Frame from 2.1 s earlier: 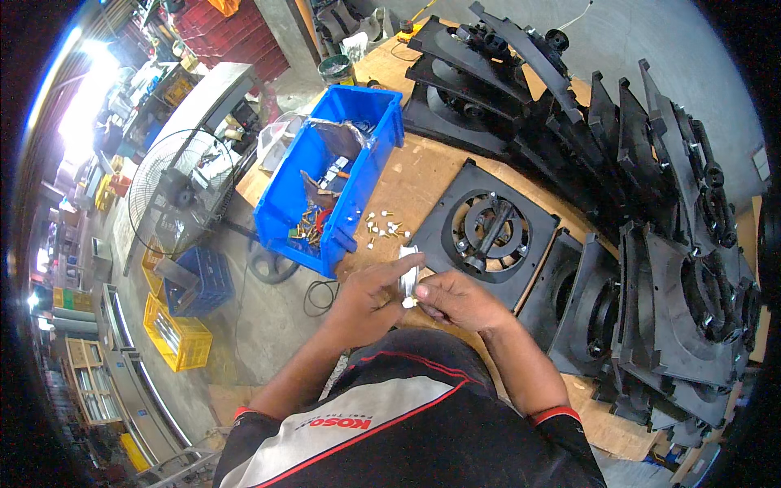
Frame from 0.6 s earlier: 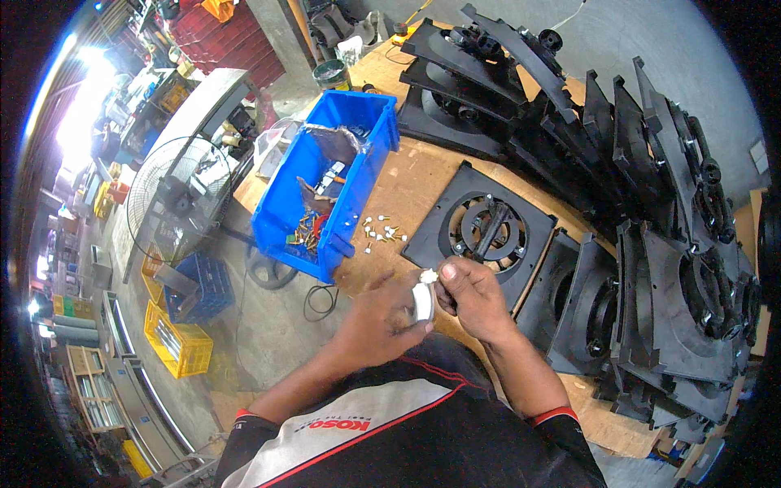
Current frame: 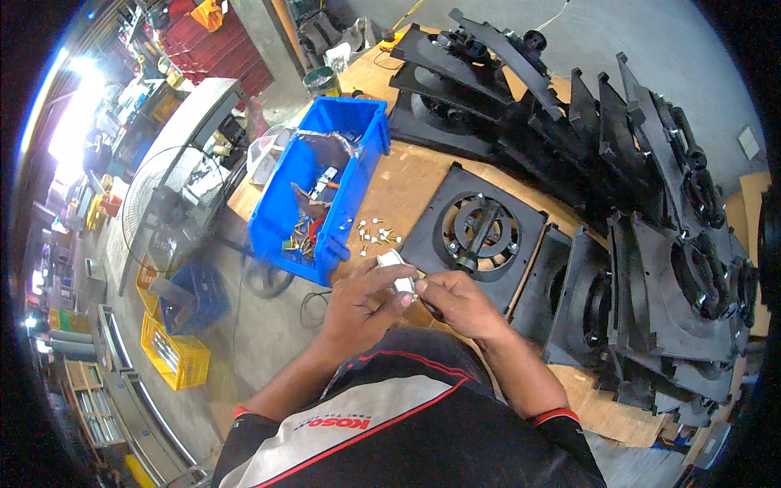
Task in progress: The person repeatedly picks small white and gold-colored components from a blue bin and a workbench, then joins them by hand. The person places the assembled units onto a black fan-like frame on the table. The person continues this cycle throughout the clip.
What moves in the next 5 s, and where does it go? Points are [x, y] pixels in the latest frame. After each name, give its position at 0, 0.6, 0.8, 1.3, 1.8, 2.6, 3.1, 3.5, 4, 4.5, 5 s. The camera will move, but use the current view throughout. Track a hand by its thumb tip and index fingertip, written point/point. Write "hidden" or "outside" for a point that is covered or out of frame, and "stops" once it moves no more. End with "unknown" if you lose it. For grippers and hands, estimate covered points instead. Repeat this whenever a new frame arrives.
white thread seal tape roll: [395, 271] [355, 237] [327, 215] [309, 163] [284, 189] [270, 213] [258, 215] [262, 248] [271, 258] [330, 241] [346, 261]
left hand: [405, 300]/[410, 275] [366, 258]/[367, 239] [336, 230]/[336, 212] [316, 177]/[316, 156] [289, 205]/[287, 181] [260, 213]/[275, 191] [258, 230]/[263, 196] [265, 262]/[260, 230] [266, 273]/[264, 232] [330, 259]/[329, 256] [334, 255]/[336, 252]
right hand: [413, 283]/[425, 311] [374, 253]/[373, 270] [349, 227]/[340, 250] [331, 185]/[336, 208] [367, 200]/[371, 213] [397, 217]/[400, 209] [307, 208]/[310, 195] [281, 254]/[275, 238] [279, 277]/[267, 241] [322, 261]/[331, 221] [341, 277]/[350, 240]

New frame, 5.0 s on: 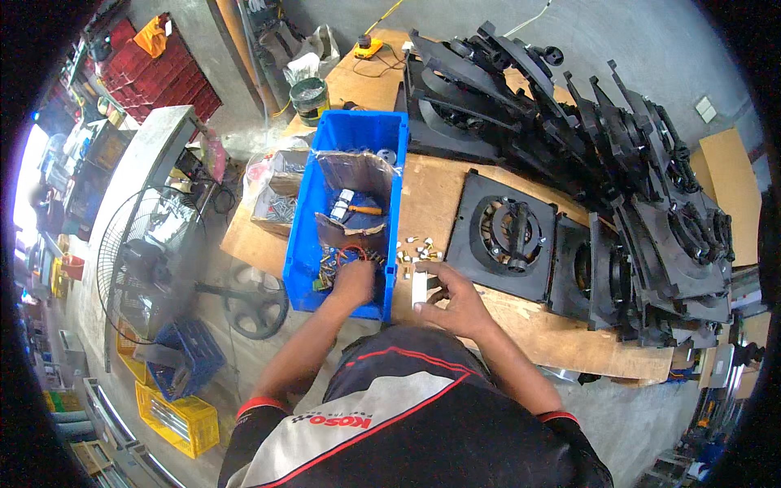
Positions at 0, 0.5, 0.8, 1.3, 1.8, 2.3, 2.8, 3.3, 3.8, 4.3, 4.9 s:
white thread seal tape roll: [420, 289] [403, 283] [398, 290] [447, 294] [498, 301] [512, 311] [521, 309] [521, 298] [530, 295] [532, 293] [522, 304]
small brass fitting: hidden [369, 255] [375, 262] [431, 265] [487, 271] [521, 285] [526, 285] [527, 286] [529, 292] [527, 291] [519, 274]
left hand: [365, 283]/[365, 278] [372, 263]/[363, 255] [377, 273]/[365, 258] [435, 274]/[424, 260] [489, 281]/[476, 265] [521, 295]/[511, 280] [526, 293]/[517, 279] [528, 300]/[525, 279] [527, 314]/[527, 285] [525, 303]/[522, 284] [527, 283]/[516, 267]
right hand: [418, 307]/[417, 266] [403, 304]/[398, 262] [397, 315]/[390, 265] [444, 320]/[445, 262] [496, 326]/[498, 270] [513, 331]/[520, 265] [520, 330]/[526, 266] [519, 320]/[524, 273] [525, 317]/[529, 292] [525, 315]/[528, 289] [521, 328]/[522, 303]

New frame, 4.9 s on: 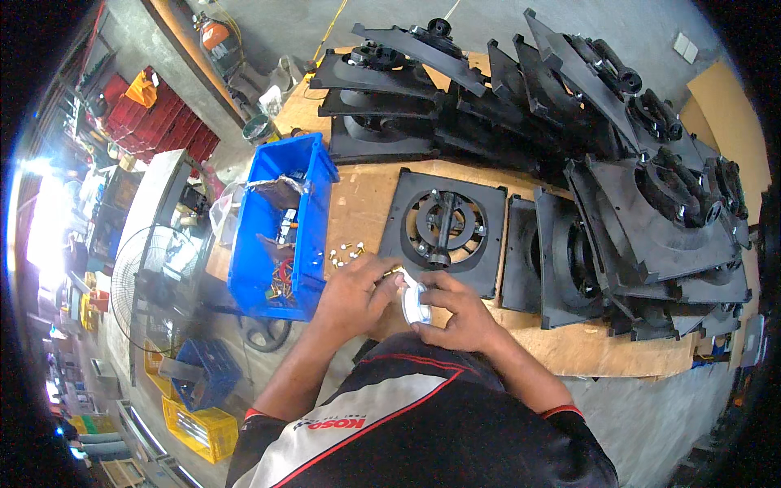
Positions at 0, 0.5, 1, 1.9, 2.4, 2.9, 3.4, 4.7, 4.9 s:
white thread seal tape roll: [415, 303] [417, 314] [454, 308] [462, 291] [454, 302] [459, 293] [455, 265] [461, 283] [456, 285]
small brass fitting: [394, 271] [395, 264] hidden hidden [443, 276] [437, 280] [439, 302] hidden hidden
left hand: [400, 279]/[394, 263] [397, 270]/[397, 260] [431, 292]/[437, 283] [432, 289]/[449, 282] [438, 281]/[448, 270] [436, 288]/[438, 272] [432, 318]/[431, 261] [435, 290]/[434, 278] [439, 295]/[437, 283]
right hand: [415, 329]/[415, 301] [419, 338]/[416, 310] [449, 326]/[454, 306] [452, 304]/[462, 289] [447, 313]/[459, 290] [442, 295]/[447, 280] [445, 290]/[438, 283] [441, 295]/[454, 263] [439, 295]/[444, 260]

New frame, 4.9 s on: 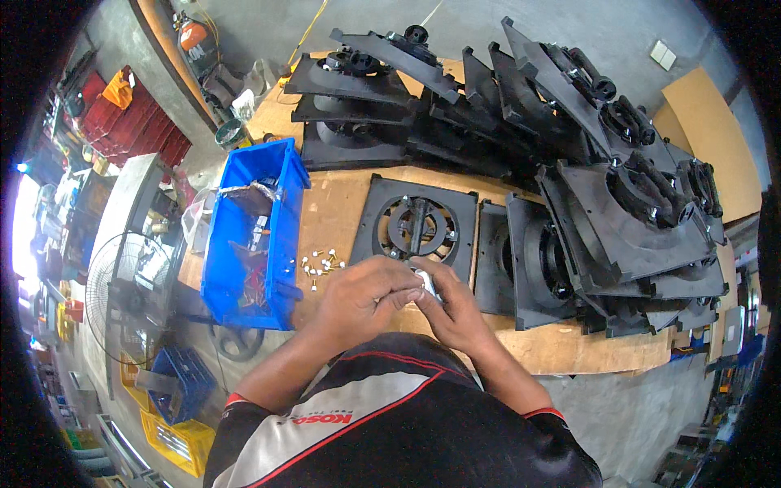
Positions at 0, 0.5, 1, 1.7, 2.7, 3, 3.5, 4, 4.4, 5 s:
white thread seal tape roll: [430, 285] [432, 280] [451, 269] [437, 270] [431, 279] [436, 292] [443, 292] [448, 282] [431, 287] [430, 271]
small brass fitting: hidden [412, 273] [404, 292] [414, 319] [425, 309] [427, 331] [420, 336] [413, 326] [410, 302] [400, 297]
left hand: [413, 295]/[411, 284] [410, 280]/[408, 262] [401, 300]/[396, 251] [409, 324]/[411, 285] [409, 304]/[412, 296] [406, 317]/[417, 311] [415, 347]/[425, 293] [410, 336]/[411, 283] [405, 314]/[396, 295] [396, 304]/[397, 286]
right hand: [413, 295]/[417, 261] [414, 297]/[412, 285] [428, 285]/[428, 273] [419, 307]/[410, 288] [425, 322]/[414, 298] [427, 342]/[417, 317] [432, 339]/[417, 323] [428, 323]/[417, 310] [412, 315]/[410, 294] [406, 309]/[402, 285]

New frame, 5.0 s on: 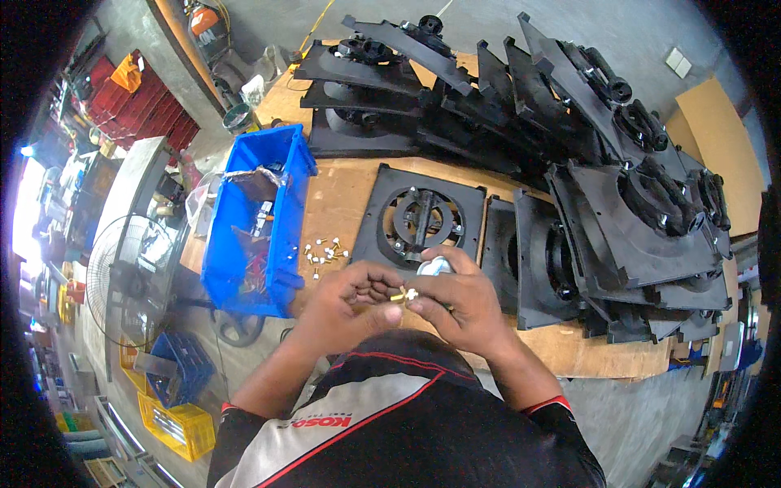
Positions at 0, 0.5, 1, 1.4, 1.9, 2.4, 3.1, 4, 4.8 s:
white thread seal tape roll: [436, 270] [435, 288] [424, 294] hidden hidden hidden hidden hidden hidden
small brass fitting: [404, 295] [409, 298] [403, 278] [408, 285] [404, 286] [407, 279] [409, 297] [410, 282] [411, 256]
left hand: [400, 303]/[401, 284] [396, 303]/[400, 302] [406, 286]/[395, 275] [403, 291]/[401, 288] [390, 278]/[401, 303] [406, 288]/[400, 279] [400, 302]/[408, 311] [402, 296]/[404, 275] [405, 263]/[409, 243]
right hand: [409, 308]/[406, 283] [407, 312]/[409, 281] [410, 297]/[408, 282] [415, 288]/[410, 279] [411, 303]/[409, 287] [415, 295]/[415, 283] [412, 308]/[406, 287] [413, 291]/[413, 284] [413, 265]/[414, 261]

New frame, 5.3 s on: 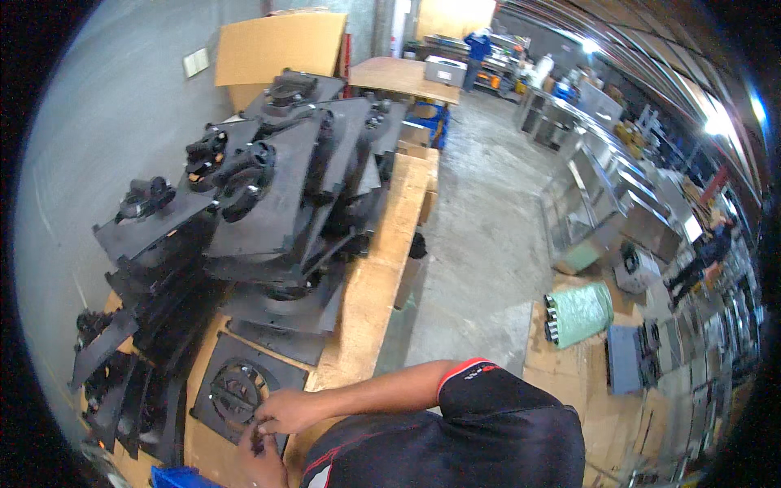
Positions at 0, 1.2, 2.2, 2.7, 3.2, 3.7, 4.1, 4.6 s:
small brass fitting: hidden [259, 435] [271, 429] [284, 451] [268, 447] [269, 432] [266, 445] [257, 441]
left hand: [266, 435]/[249, 422] [263, 441]/[265, 437] [278, 437]/[265, 433] [271, 449]/[297, 459] [269, 454]/[274, 451] [275, 439]/[256, 427] [270, 449]/[263, 444] [259, 450]/[256, 451]
right hand: [265, 431]/[268, 424] [282, 444]/[275, 432] [271, 430]/[280, 424] [291, 454]/[281, 443] [277, 449]/[269, 439] [276, 429]/[268, 425] [273, 442]/[271, 437] [263, 440]/[263, 436]

